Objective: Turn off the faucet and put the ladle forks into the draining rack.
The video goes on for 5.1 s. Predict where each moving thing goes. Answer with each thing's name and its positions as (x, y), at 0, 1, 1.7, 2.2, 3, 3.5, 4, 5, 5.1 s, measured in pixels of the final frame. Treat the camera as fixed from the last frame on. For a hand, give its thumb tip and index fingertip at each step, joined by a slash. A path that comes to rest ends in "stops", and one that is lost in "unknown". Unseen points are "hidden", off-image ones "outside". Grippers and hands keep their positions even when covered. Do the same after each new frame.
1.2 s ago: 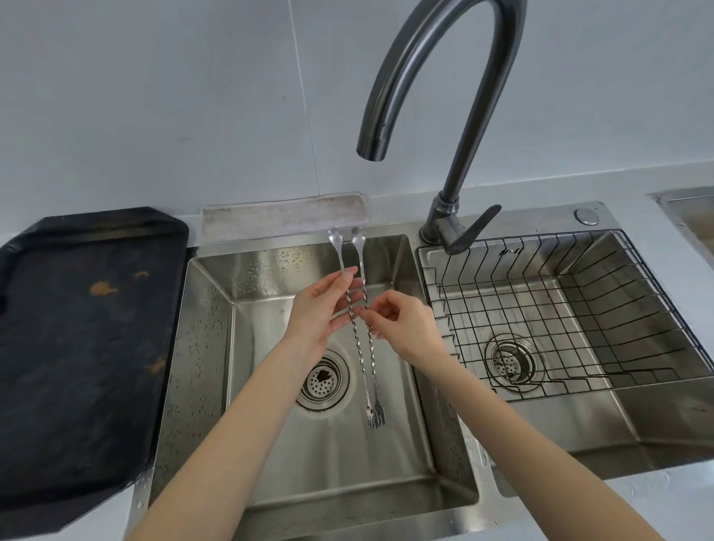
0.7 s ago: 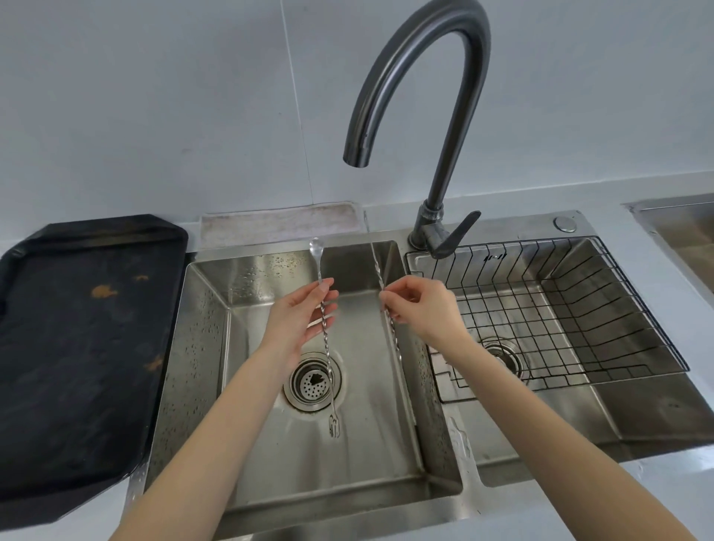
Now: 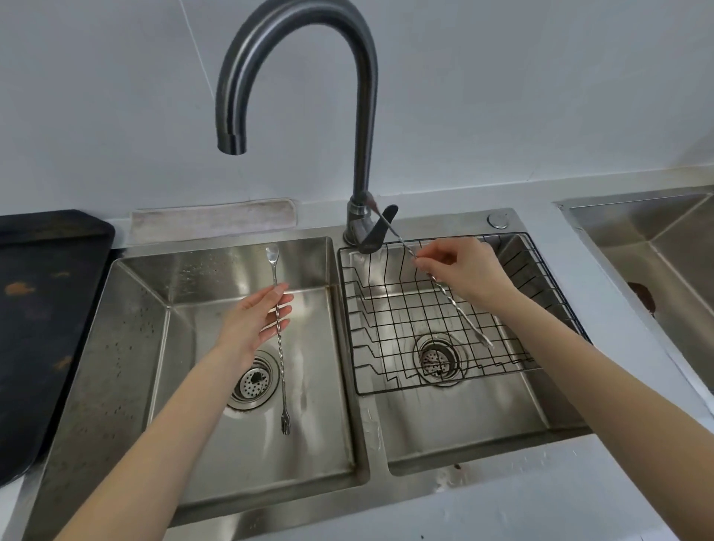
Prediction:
twisted silver ladle fork: (431, 274) (443, 291) (432, 297) stops
twisted silver ladle fork: (279, 338) (299, 320) (304, 318) (302, 317) (284, 267) (395, 277) (438, 315) (439, 323) (440, 323)
left hand: (281, 286)/(288, 280) (300, 278)/(305, 273) (307, 278)/(310, 275) (307, 274)/(310, 272) (267, 219)/(274, 216) (348, 279)/(346, 273) (362, 312)/(340, 286) stops
right hand: (416, 258)/(413, 261) (431, 288)/(428, 289) (435, 302)/(426, 299) (423, 297)/(420, 290) (300, 289)/(296, 289) (416, 285)/(410, 285) (462, 309)/(462, 310) (452, 318)/(452, 318) (452, 318)/(451, 318)

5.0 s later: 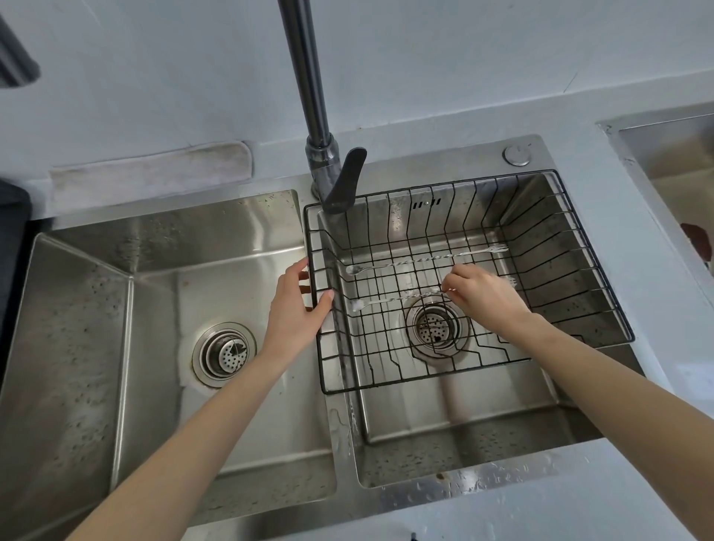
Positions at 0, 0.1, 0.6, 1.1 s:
right hand: (448, 287)/(450, 285) (449, 287)/(449, 285) (451, 288)/(447, 284) (426, 278)/(422, 262)

